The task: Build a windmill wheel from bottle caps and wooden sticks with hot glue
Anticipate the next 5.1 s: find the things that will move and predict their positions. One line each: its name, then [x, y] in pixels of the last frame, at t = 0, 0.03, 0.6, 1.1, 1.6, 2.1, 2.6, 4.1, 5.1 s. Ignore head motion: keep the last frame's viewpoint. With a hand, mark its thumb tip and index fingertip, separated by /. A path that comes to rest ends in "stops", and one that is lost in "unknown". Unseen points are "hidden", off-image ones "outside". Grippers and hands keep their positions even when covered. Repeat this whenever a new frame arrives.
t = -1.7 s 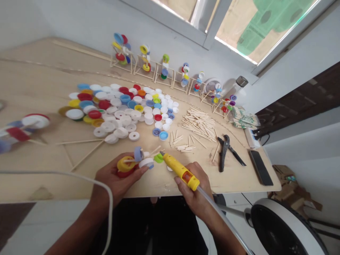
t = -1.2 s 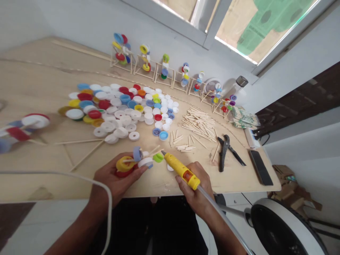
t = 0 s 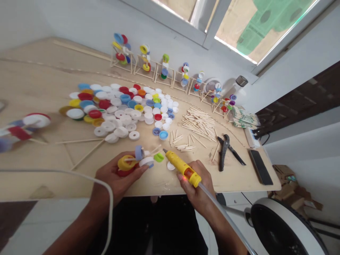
bottle-cap windmill wheel: [142, 159] [142, 159] [138, 157] [135, 158] [136, 158] [136, 160] [142, 164] [145, 167] [154, 165]
yellow hot glue gun: [183, 168] [183, 168] [216, 155] [231, 152] stops
white bottle cap: [171, 166] [171, 166] [171, 166] [171, 166] [171, 166] [170, 166] [172, 157] [165, 163] [169, 170]
left hand: [147, 163]/[139, 158] [147, 163]/[139, 157] [145, 160]/[137, 155] [141, 161]/[133, 157] [141, 163]/[133, 157] [144, 165]/[136, 158] [148, 168]/[141, 160] [151, 175]/[144, 167] [148, 162]/[148, 150]
right hand: [181, 173]/[186, 180] [181, 173]/[186, 180] [210, 161]/[210, 163] [235, 158]/[231, 153] [234, 163]/[231, 152] [168, 170]/[170, 165] [172, 163]/[167, 153] [172, 163]/[167, 151] [152, 164]/[159, 163]

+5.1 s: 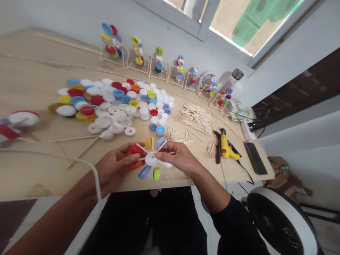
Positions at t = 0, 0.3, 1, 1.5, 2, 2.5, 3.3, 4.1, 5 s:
bottle-cap windmill wheel: [151, 159] [152, 152] [145, 152] [146, 153] [146, 154] [133, 151] [131, 148] [135, 151] [130, 155]
white bottle cap: [167, 164] [167, 160] [161, 157] [160, 157] [160, 157] [151, 154] [150, 149] [154, 151] [149, 154]
light blue bottle cap: [160, 130] [160, 130] [160, 130] [160, 130] [160, 130] [160, 130] [172, 127] [168, 137] [177, 126]
left hand: [145, 156]/[145, 145] [147, 153]/[149, 152] [146, 153]/[144, 153] [148, 157]/[145, 152] [148, 160]/[144, 153] [135, 152]/[135, 150] [133, 148]/[134, 149] [140, 155]/[136, 151] [133, 158]/[130, 155]
right hand: [149, 158]/[156, 157] [150, 151]/[156, 152] [164, 155]/[164, 154] [158, 159]/[160, 157] [156, 159]/[159, 156] [169, 142]/[169, 140] [171, 131]/[172, 126] [168, 141]/[166, 135] [178, 130]/[175, 124]

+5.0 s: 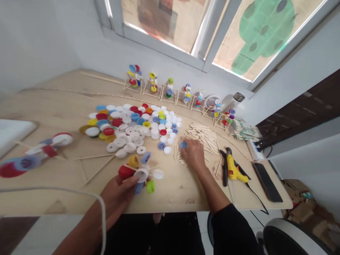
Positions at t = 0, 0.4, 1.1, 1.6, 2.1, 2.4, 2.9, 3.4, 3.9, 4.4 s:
bottle-cap windmill wheel: [140, 174] [140, 173] [140, 173] [140, 172] [149, 169] [149, 170] [149, 170] [147, 168] stops
yellow hot glue gun: [233, 169] [233, 169] [233, 169] [233, 169] [233, 169] [232, 165] [231, 165] [227, 162] [181, 179] [179, 179]
white bottle cap: [158, 174] [157, 173] [157, 172] [157, 172] [165, 169] [165, 169] [165, 167] [164, 164] [160, 162] [160, 162]
red bottle cap: [163, 132] [163, 132] [162, 132] [167, 133] [173, 167] stops
left hand: [143, 178]/[141, 174] [143, 176]/[141, 174] [143, 174]/[140, 174] [143, 175]/[139, 173] [152, 172]/[149, 168] [153, 176]/[150, 168] [154, 174]/[150, 168] [155, 173]/[145, 167] [150, 169]/[142, 165] [151, 170]/[143, 165]
right hand: [184, 149]/[182, 143] [168, 138]/[169, 135] [163, 134]/[167, 132] [166, 137]/[169, 135] [179, 173]/[179, 163] [234, 176]/[231, 167] [237, 177]/[232, 166] [220, 169]/[217, 166] [179, 185]/[180, 187] [177, 184]/[180, 189]

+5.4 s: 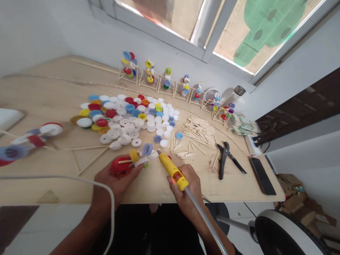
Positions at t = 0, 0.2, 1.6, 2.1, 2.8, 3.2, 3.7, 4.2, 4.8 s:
bottle-cap windmill wheel: [138, 159] [138, 159] [136, 160] [136, 160] [136, 161] [139, 161] [143, 165] stops
yellow hot glue gun: [173, 171] [175, 170] [230, 155] [229, 157] [231, 160] stops
white bottle cap: [154, 154] [154, 154] [154, 157] [154, 157] [154, 158] [155, 161] [159, 166] [159, 170] [160, 171]
red bottle cap: [169, 157] [169, 157] [169, 157] [169, 157] [167, 161] [173, 154] [165, 159] [164, 163] [164, 164]
left hand: [143, 164]/[135, 158] [143, 163]/[135, 158] [142, 161]/[134, 159] [142, 162]/[133, 158] [140, 164]/[134, 160] [143, 166]/[136, 165] [148, 170]/[141, 166] [149, 173]/[141, 168] [149, 173]/[141, 169]
right hand: [172, 175]/[175, 181] [172, 175]/[175, 180] [234, 160]/[230, 157] [234, 167]/[233, 156] [166, 165]/[169, 160] [174, 159]/[171, 151] [165, 164]/[159, 156] [163, 167]/[158, 163] [163, 170]/[158, 159]

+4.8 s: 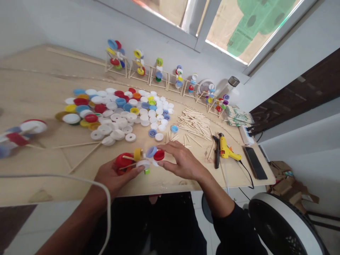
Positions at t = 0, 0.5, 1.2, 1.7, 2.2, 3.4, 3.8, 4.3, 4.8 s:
bottle-cap windmill wheel: [140, 160] [139, 161] [140, 160] [141, 161] [137, 160] hidden [136, 156] [137, 157] [133, 152]
white bottle cap: [156, 163] [157, 163] [157, 163] [158, 164] [155, 161] hidden [154, 156] [155, 157] [151, 148]
red bottle cap: [159, 155] [158, 154] [159, 154] [159, 155] [154, 153] hidden [153, 146] [154, 148] [148, 140]
wooden axle stick: hidden hidden hidden hidden hidden [192, 132] [191, 136] [194, 136] [156, 164]
right hand: [158, 162]/[153, 152] [162, 158]/[159, 151] [156, 161]/[155, 156] [156, 161]/[155, 156] [197, 140]/[194, 139] [196, 135]/[194, 136] [193, 141]/[192, 142] [194, 145]/[195, 147] [166, 175]/[163, 177]

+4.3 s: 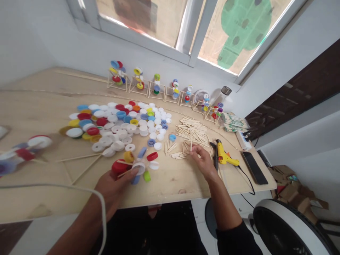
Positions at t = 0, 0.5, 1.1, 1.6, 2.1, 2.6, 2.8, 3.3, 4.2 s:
bottle-cap windmill wheel: [136, 166] [133, 162] [132, 162] [134, 163] [136, 168] [136, 170] [136, 169] [125, 174] [88, 177]
white bottle cap: [154, 165] [150, 157] [148, 158] hidden hidden hidden hidden hidden hidden
red bottle cap: [152, 157] [147, 149] [149, 151] [150, 151] [153, 155] [153, 154] [153, 152] [140, 156] [107, 154]
wooden axle stick: [191, 143] [155, 172] [147, 176] [146, 175] [146, 174] [143, 174] [139, 167] [126, 172] [94, 173]
A-shaped wooden stick frame: [76, 165] [76, 165] [76, 165] [76, 165] [76, 165] [76, 165] [76, 165] [74, 166] [34, 195]
left hand: [141, 169]/[136, 166] [138, 166]/[131, 161] [139, 166]/[130, 164] [138, 170]/[129, 161] [134, 175]/[132, 165] [135, 181]/[132, 164] [121, 190]/[118, 171] [71, 183]/[76, 183] [13, 226]/[10, 233]
right hand: [191, 151]/[192, 153] [165, 183]/[162, 185] [156, 185]/[152, 188] [152, 182]/[148, 188] [152, 179]/[147, 185] [143, 175]/[142, 180] [143, 175]/[143, 181] [132, 181]/[133, 186] [104, 181]/[102, 185]

